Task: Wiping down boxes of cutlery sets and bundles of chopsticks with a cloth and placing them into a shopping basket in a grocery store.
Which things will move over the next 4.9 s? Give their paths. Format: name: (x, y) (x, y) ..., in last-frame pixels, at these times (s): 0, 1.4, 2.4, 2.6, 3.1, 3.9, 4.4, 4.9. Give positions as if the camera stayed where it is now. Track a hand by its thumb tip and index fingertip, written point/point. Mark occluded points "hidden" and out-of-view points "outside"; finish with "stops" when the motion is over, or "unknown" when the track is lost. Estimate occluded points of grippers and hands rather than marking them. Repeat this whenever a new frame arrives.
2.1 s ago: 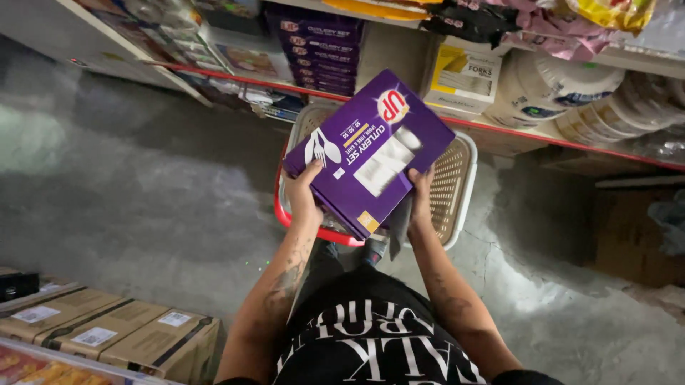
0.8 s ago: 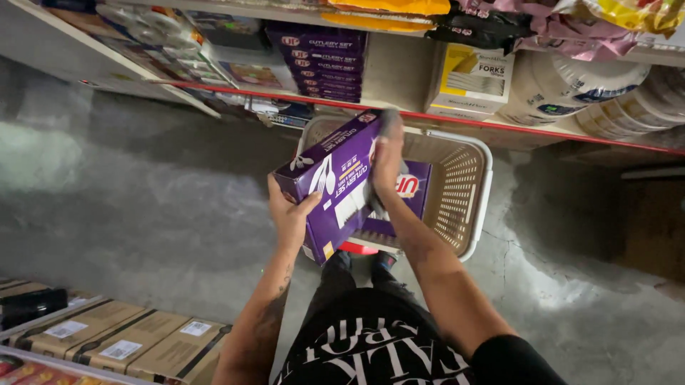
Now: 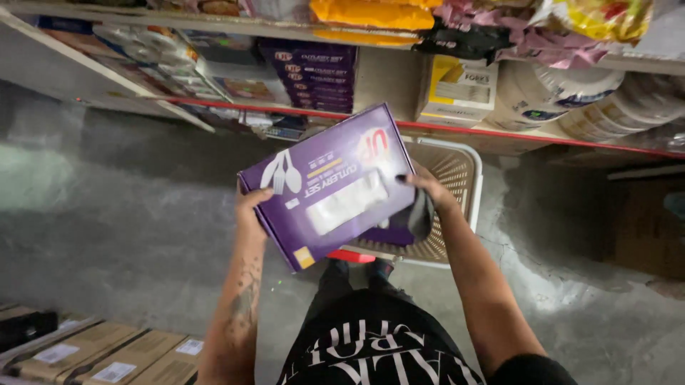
purple cutlery set box: (329, 187) (366, 188) (339, 186) (348, 181) (398, 172) (328, 184) (370, 170) (381, 157)
grey cleaning cloth: (421, 214) (399, 230) (408, 127) (401, 134) (383, 154) (349, 190) (427, 169) (356, 143)
left hand: (270, 193)/(260, 169) (347, 167)/(328, 140) (304, 211)/(292, 180) (290, 195)/(287, 165) (274, 157)/(321, 154) (300, 176)/(289, 173) (348, 185)/(327, 146) (344, 173)/(324, 146)
right hand: (403, 177)/(395, 159) (415, 190)/(414, 174) (377, 144)/(380, 121) (414, 154)/(401, 153) (468, 194)/(455, 179) (344, 243)/(347, 189) (431, 199)/(438, 158) (352, 158)/(355, 133)

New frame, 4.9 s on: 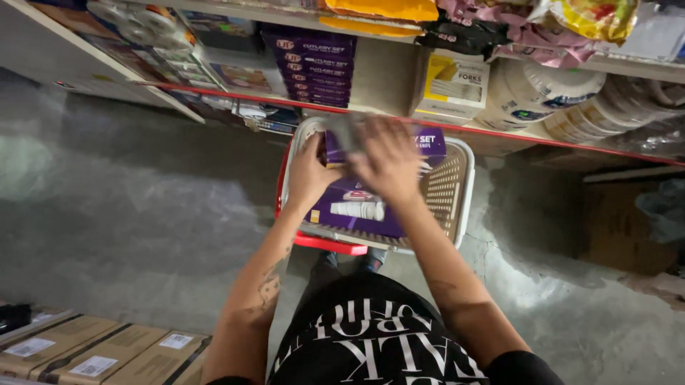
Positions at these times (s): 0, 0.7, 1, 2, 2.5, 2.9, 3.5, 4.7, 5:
purple cutlery set box: (385, 150) (343, 216) (370, 168) (393, 191) (384, 167) (390, 170) (419, 121) (392, 79) (389, 75)
grey cleaning cloth: (364, 134) (392, 203) (420, 152) (381, 98) (369, 162) (437, 185) (466, 192) (417, 125) (396, 106)
left hand: (348, 165)/(329, 137) (309, 176)/(324, 179) (330, 197)/(333, 159) (355, 217)/(353, 169) (345, 199)/(340, 156) (353, 201)/(350, 162) (375, 139)/(381, 133) (363, 90)/(361, 83) (368, 76)/(365, 70)
right hand: (359, 148)/(364, 124) (386, 198)/(386, 191) (411, 165)/(439, 132) (378, 104)/(379, 93) (360, 198)/(357, 171) (428, 165)/(441, 149) (470, 145)/(455, 145) (424, 92)/(421, 92) (419, 83)/(410, 82)

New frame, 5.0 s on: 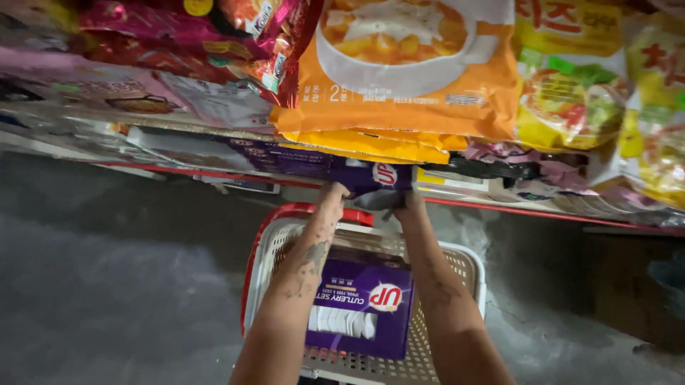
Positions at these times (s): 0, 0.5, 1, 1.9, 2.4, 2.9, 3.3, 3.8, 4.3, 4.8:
purple cutlery set box: (370, 176) (359, 183) (349, 187) (361, 191) (365, 178) stops
purple cutlery set box: (353, 305) (353, 305) (353, 305) (353, 305) (353, 305) (325, 302) (328, 310) (332, 326) (349, 345) (343, 337)
grey cleaning cloth: (380, 201) (372, 196) (379, 211) (387, 233) (391, 206) (378, 277) (382, 268) (355, 280) (367, 267) (364, 251)
left hand: (347, 180)/(343, 172) (332, 177)/(329, 179) (369, 210)/(363, 195) (369, 217)/(359, 197) (323, 242)/(332, 221) (288, 302)/(260, 288) (287, 318)/(271, 300) (311, 381)/(292, 322) outside/(289, 349) outside/(273, 343)
right hand: (404, 176)/(394, 174) (395, 171)/(392, 167) (378, 188)/(382, 176) (376, 209)/(376, 195) (400, 236)/(404, 230) (381, 304)/(391, 282) (383, 297)/(399, 275) (383, 286)/(400, 258) (374, 273)/(371, 266) (365, 282)/(373, 251)

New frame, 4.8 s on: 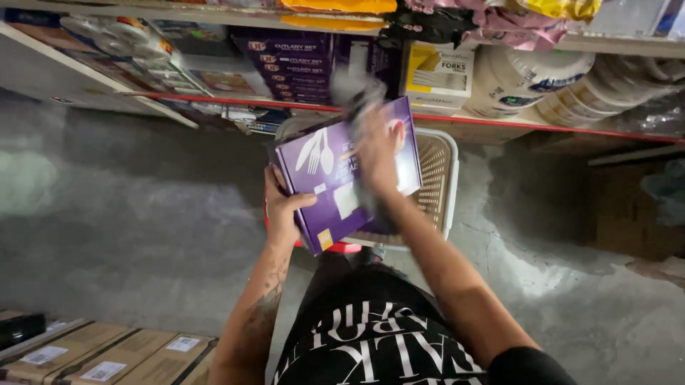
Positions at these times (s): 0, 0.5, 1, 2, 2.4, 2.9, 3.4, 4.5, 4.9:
purple cutlery set box: (345, 176) (347, 157) (388, 139) (341, 181) (339, 181) (332, 180) (329, 157) (358, 150) (347, 153)
grey cleaning cloth: (361, 112) (411, 106) (327, 136) (383, 128) (339, 112) (385, 134) (390, 201) (408, 144) (416, 127)
left hand: (310, 197)/(287, 162) (296, 186)/(277, 150) (350, 160)/(337, 131) (370, 163)/(360, 109) (351, 163)/(341, 132) (343, 163)/(330, 131) (292, 140)/(276, 108) (326, 172)/(321, 149) (318, 178)/(310, 151)
right hand: (362, 140)/(369, 114) (398, 129)/(402, 116) (328, 152)/(332, 114) (388, 145)/(402, 130) (367, 138)/(363, 122) (366, 152)/(382, 125) (397, 163)/(388, 155) (416, 150)/(418, 138) (405, 140)/(419, 120)

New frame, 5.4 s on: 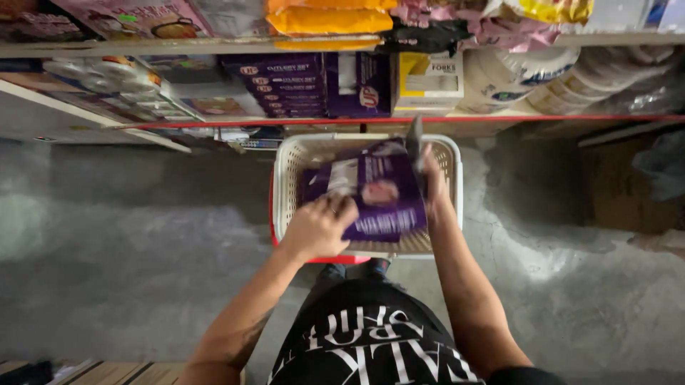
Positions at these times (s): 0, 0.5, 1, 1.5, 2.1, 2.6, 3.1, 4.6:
purple cutlery set box: (369, 192) (381, 170) (382, 162) (394, 159) (385, 166) (362, 151) (374, 168) (363, 170)
grey cleaning cloth: (415, 150) (409, 153) (402, 156) (333, 185) (348, 161) (370, 169) (383, 143) (378, 116)
left hand: (348, 228)/(340, 198) (326, 178)/(335, 160) (338, 198)/(340, 161) (352, 198)/(359, 180) (352, 206)/(346, 165) (341, 188)/(329, 156) (349, 212)/(340, 171) (333, 215)/(323, 177)
right hand: (419, 153)/(395, 152) (433, 164)/(415, 156) (409, 194)/(421, 166) (352, 206)/(348, 171) (343, 186)/(328, 163) (372, 206)/(367, 181) (351, 174)/(354, 137) (368, 162)/(364, 139)

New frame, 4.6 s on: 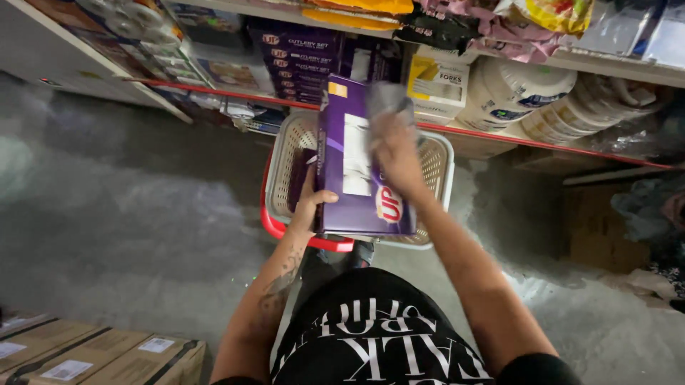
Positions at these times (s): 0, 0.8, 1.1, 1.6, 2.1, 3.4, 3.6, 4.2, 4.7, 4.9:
purple cutlery set box: (366, 158) (364, 158) (359, 146) (369, 163) (371, 167) (380, 207) (387, 195) (386, 130) (374, 128) (373, 132)
grey cleaning cloth: (387, 110) (408, 128) (403, 174) (381, 128) (342, 136) (414, 210) (428, 186) (394, 138) (392, 164) (404, 156)
left hand: (332, 196)/(326, 160) (317, 197)/(320, 159) (321, 188)/(318, 149) (339, 198)/(337, 158) (344, 207)/(336, 166) (325, 187)/(319, 157) (351, 218)/(344, 161) (370, 166)/(342, 132) (354, 165)/(338, 126) (354, 172)/(339, 132)
right hand: (372, 152)/(371, 130) (403, 138)/(420, 112) (409, 159)/(394, 159) (362, 172)/(366, 142) (327, 176)/(317, 164) (409, 177)/(394, 179) (424, 167)/(413, 163) (376, 167)/(379, 142) (365, 174)/(379, 164) (373, 164)/(370, 157)

